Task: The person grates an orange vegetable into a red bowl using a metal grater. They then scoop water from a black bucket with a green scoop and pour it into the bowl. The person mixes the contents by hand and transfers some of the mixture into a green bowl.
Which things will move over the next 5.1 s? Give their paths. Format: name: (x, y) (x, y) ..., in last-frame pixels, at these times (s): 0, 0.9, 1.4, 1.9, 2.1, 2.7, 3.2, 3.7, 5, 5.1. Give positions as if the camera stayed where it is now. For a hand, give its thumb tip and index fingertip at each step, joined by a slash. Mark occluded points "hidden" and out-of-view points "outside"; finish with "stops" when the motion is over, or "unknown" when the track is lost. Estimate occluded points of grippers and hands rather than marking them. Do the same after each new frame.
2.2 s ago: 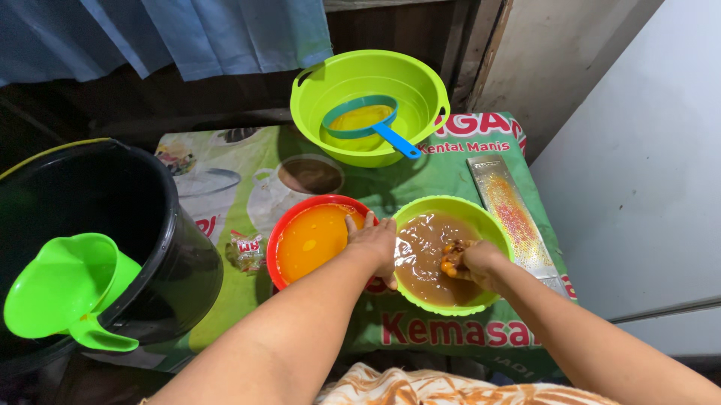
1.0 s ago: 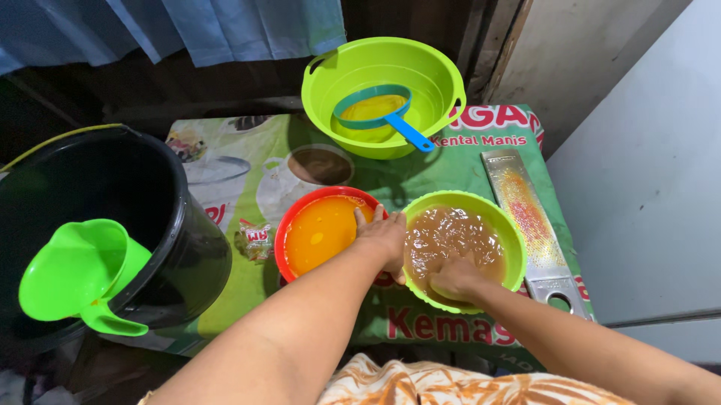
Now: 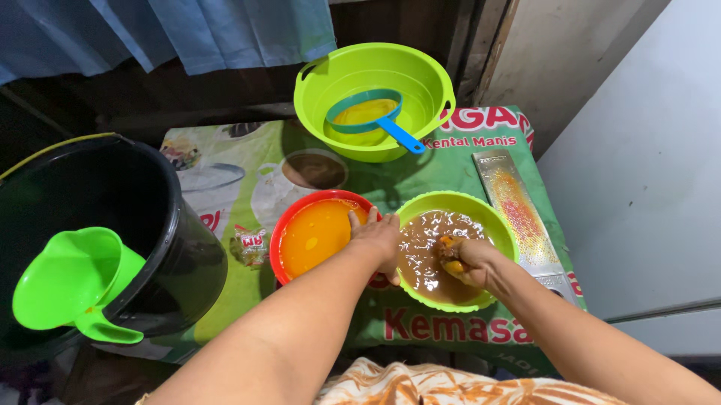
clump of brown pulp: (449, 250) (448, 246) (447, 243) (451, 245) (452, 246) (454, 249) (440, 225) hidden (446, 243) (445, 244)
right hand: (447, 245)/(440, 241) (449, 244)/(440, 242) (444, 237)/(439, 238) (449, 245)/(439, 239) (457, 242)/(445, 239) (459, 239)/(450, 242) (432, 226)/(426, 218) (424, 277)/(425, 268) (450, 241)/(441, 243) (450, 237)/(443, 246)

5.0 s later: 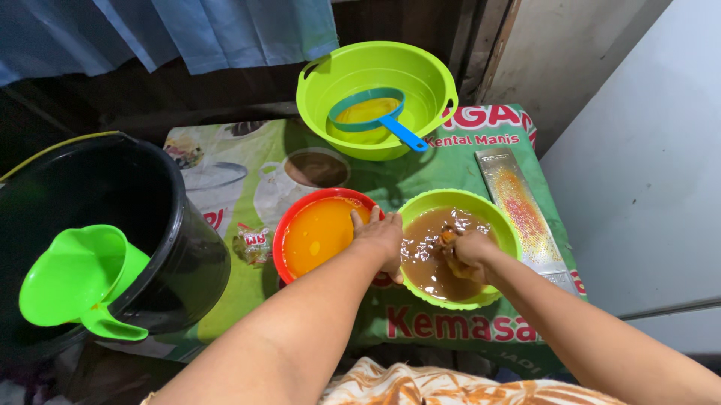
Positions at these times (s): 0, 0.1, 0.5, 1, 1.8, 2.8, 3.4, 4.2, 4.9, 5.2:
clump of brown pulp: (448, 243) (448, 244) (441, 247) (445, 239) (451, 245) (453, 231) (443, 227) (443, 239) (443, 250) (449, 241)
right hand: (453, 241)/(443, 243) (452, 237)/(445, 246) (437, 243)/(428, 241) (443, 233)/(450, 247) (452, 238)/(443, 237) (450, 234)/(450, 245) (445, 240)/(433, 231) (432, 289)/(437, 288) (449, 244)/(439, 243) (452, 245)/(447, 245)

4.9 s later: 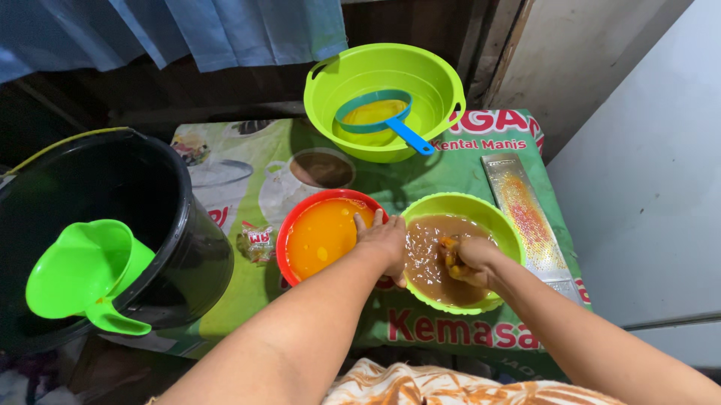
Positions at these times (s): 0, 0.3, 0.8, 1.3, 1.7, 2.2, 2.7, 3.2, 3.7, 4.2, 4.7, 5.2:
clump of brown pulp: (448, 252) (455, 244) (449, 256) (442, 245) (451, 240) (459, 247) (452, 244) (445, 235) hidden hidden hidden (436, 240)
right hand: (454, 246)/(444, 245) (458, 247)/(452, 247) (450, 250)/(444, 254) (437, 249)/(456, 257) (458, 249)/(450, 245) (453, 240)/(450, 251) (452, 241)/(449, 249) (451, 240)/(453, 246) (411, 258)/(420, 227) (430, 292)/(436, 290) (436, 268)/(429, 259) (428, 247)/(426, 254)

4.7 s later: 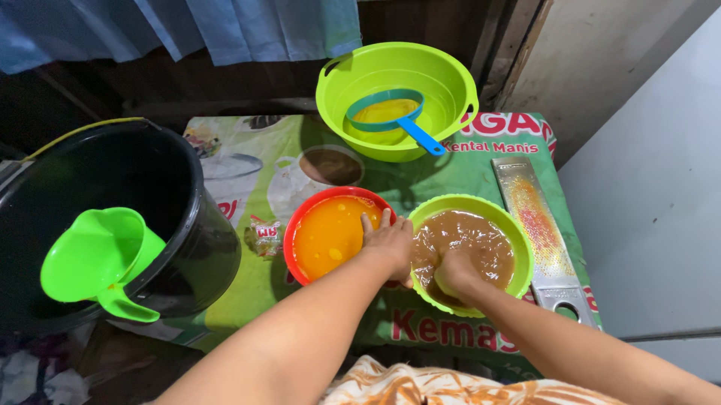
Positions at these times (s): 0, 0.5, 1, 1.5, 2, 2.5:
clump of brown pulp: hidden (444, 241) (444, 247) (446, 235) (442, 214) (391, 180)
left hand: (408, 286)/(406, 220) (408, 300)/(402, 245) (409, 308)/(396, 247) (368, 270)/(352, 234) (256, 234)/(245, 222) (78, 247)/(26, 247)
right hand: (442, 269)/(435, 259) (435, 248)/(432, 254) (438, 245)/(456, 248) (449, 248)/(440, 243) (440, 220)/(440, 219) (388, 179)/(385, 172)

